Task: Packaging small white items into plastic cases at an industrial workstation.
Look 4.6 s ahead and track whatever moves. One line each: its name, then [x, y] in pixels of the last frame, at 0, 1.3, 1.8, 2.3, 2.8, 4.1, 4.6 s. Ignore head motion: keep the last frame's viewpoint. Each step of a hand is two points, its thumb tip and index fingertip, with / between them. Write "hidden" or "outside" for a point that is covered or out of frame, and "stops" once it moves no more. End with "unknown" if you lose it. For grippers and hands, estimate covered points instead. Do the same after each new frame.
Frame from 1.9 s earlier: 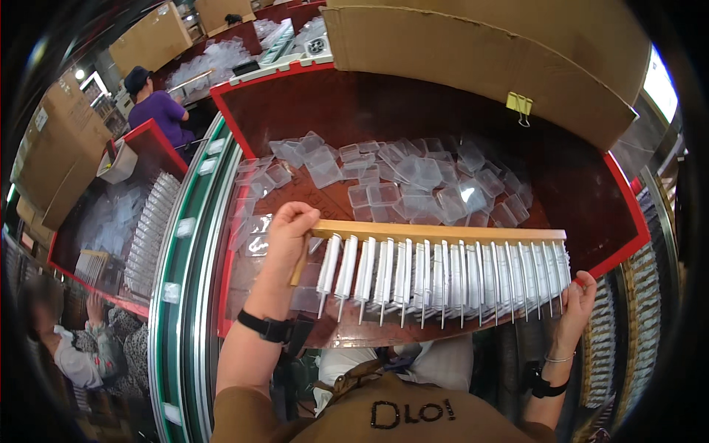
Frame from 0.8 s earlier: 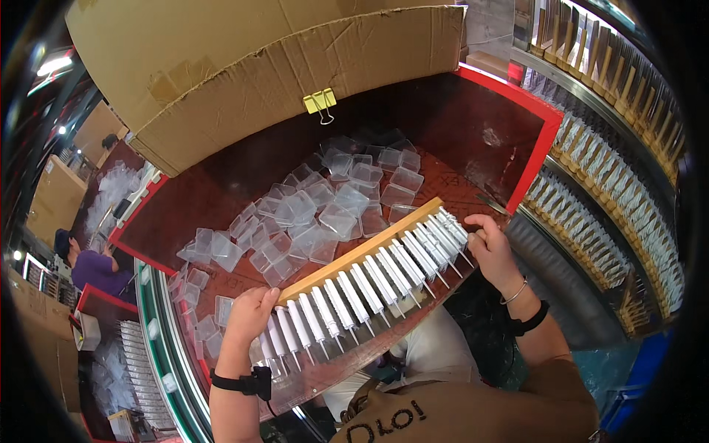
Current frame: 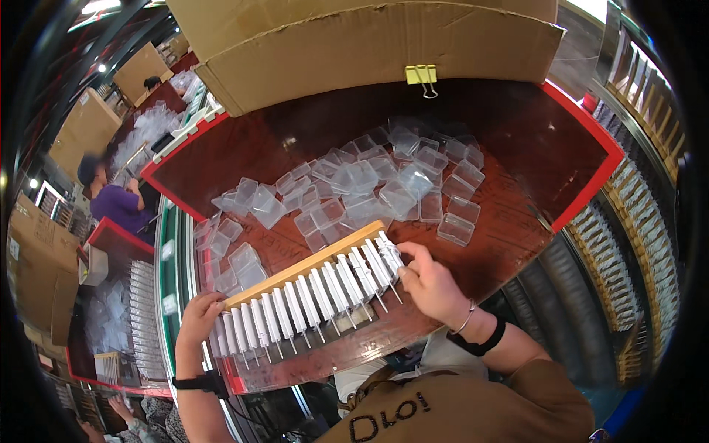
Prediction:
wooden rack with metal pins: [308, 297] [299, 307] [295, 307] [295, 307] [304, 314] [314, 315] [315, 305]
large cardboard box with yellow clip: [377, 39] [377, 39] [354, 13] [370, 16] [372, 39] stops
pile of clear plastic cases: [354, 194] [354, 194] [354, 194] [354, 194] [344, 204] [301, 211] [287, 212]
left hand: [221, 307]/[224, 306] [195, 334]/[189, 327] [195, 335]/[189, 328] [193, 328]/[186, 323] [197, 329]/[188, 322] [198, 336]/[188, 327] [195, 322]/[192, 315]
right hand: [404, 271]/[404, 253] [450, 101]/[431, 99] [472, 59]/[451, 53] [475, 69]/[453, 66] [420, 154]/[433, 140] [387, 245]/[372, 214] [328, 210]/[302, 183]

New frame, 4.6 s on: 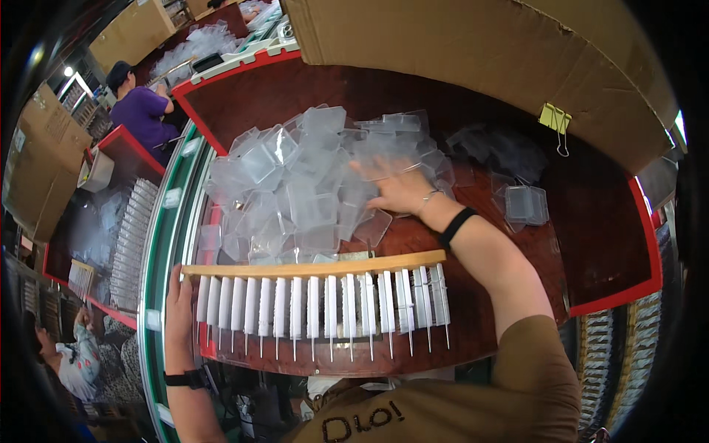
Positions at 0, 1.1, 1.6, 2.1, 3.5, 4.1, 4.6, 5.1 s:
wooden rack with metal pins: [319, 297] [312, 282] stops
clear hinged plastic case: hidden [460, 321] [404, 355] [406, 362] [402, 358] [397, 350] [373, 364] [358, 374]
bunch of small white items: hidden hidden [437, 284] [437, 298] [396, 351] [405, 335] [382, 342] [362, 359]
bunch of small white items: hidden hidden [441, 283] [441, 283] [440, 283] [450, 268] [457, 255] [376, 399]
left hand: [184, 279]/[183, 267] [405, 361]/[395, 352] [397, 345]/[401, 337] [390, 336]/[401, 341] [378, 331]/[399, 338] [383, 320]/[399, 326] [357, 337]/[372, 341] [337, 345]/[359, 350]
right hand: [373, 204]/[355, 164] [512, 304]/[529, 279] [447, 332]/[463, 308] [434, 327]/[435, 296] [424, 278]/[427, 257] [450, 259]/[446, 241] [464, 244]/[462, 226] [391, 377]/[386, 371]

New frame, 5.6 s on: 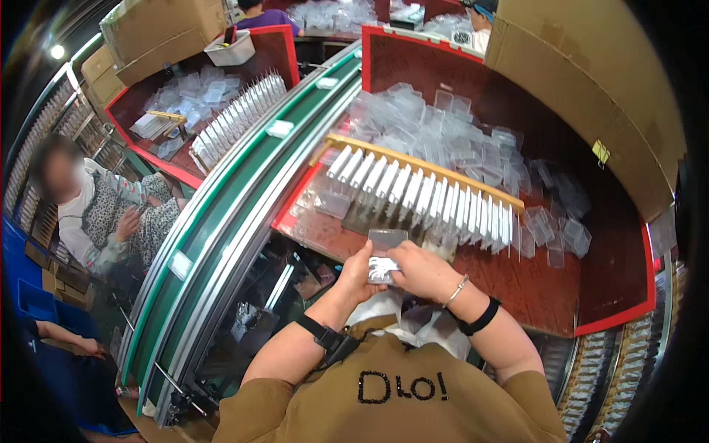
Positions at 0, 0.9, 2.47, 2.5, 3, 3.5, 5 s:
clear hinged plastic case: [383, 266] [349, 264] [349, 268] [350, 267] [361, 280] [365, 269] [356, 270]
left hand: [368, 238]/[387, 252] [339, 249]/[352, 253] [345, 274]/[347, 259] [346, 273]/[348, 257] [357, 287]/[357, 273] [347, 264]/[352, 256] [346, 268]/[347, 253]
right hand: [395, 274]/[390, 258] [370, 270]/[372, 249] [358, 281]/[358, 261] [358, 279]/[358, 259] [373, 288]/[371, 275] [366, 283]/[369, 266] [372, 275]/[365, 261]

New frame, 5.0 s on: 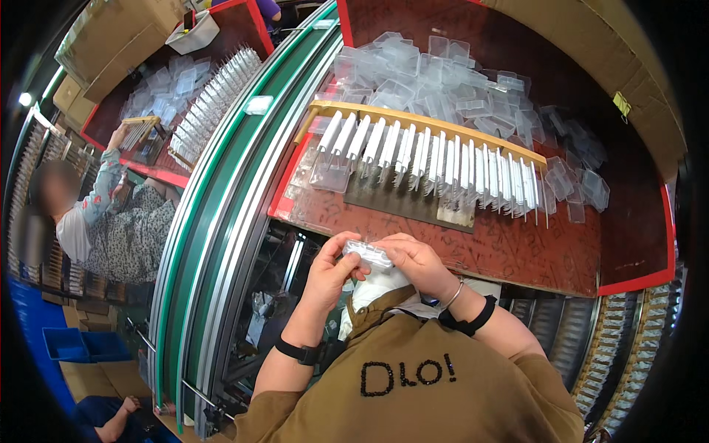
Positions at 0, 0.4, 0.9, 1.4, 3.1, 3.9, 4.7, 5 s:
clear hinged plastic case: [368, 254] [370, 254] [355, 259] [193, 246] hidden hidden hidden hidden
clear hinged plastic case: hidden hidden hidden hidden [485, 249] [473, 252] [390, 252] [364, 246]
bunch of small white items: hidden hidden hidden hidden [486, 256] [470, 253] hidden hidden
bunch of small white items: hidden hidden hidden hidden [512, 177] [515, 253] [389, 251] hidden
left hand: [356, 253]/[355, 234] [356, 253]/[357, 240] [352, 256]/[350, 236] [185, 254]/[174, 242] [473, 224]/[487, 234] [464, 224]/[474, 237] [372, 221]/[397, 240] [360, 248]/[361, 235]
right hand: [386, 258]/[376, 243] [380, 269]/[383, 247] [374, 282]/[367, 264] [444, 216]/[453, 205] [486, 270]/[502, 239] [508, 269]/[516, 241] [403, 270]/[400, 250] [376, 255]/[371, 232]

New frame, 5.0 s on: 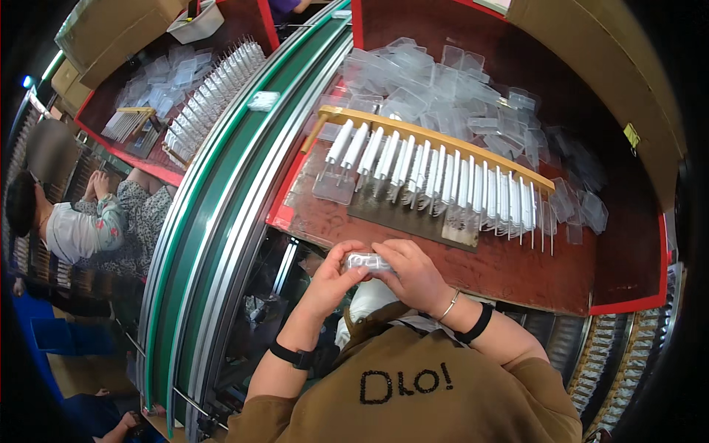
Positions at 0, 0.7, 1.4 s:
clear hinged plastic case: [368, 262] [337, 260] [320, 250]
left hand: [363, 265]/[365, 250] [335, 268]/[336, 250] [304, 244]/[311, 234]
right hand: [379, 273]/[377, 249] [354, 251]/[347, 249] [336, 257]/[325, 237]

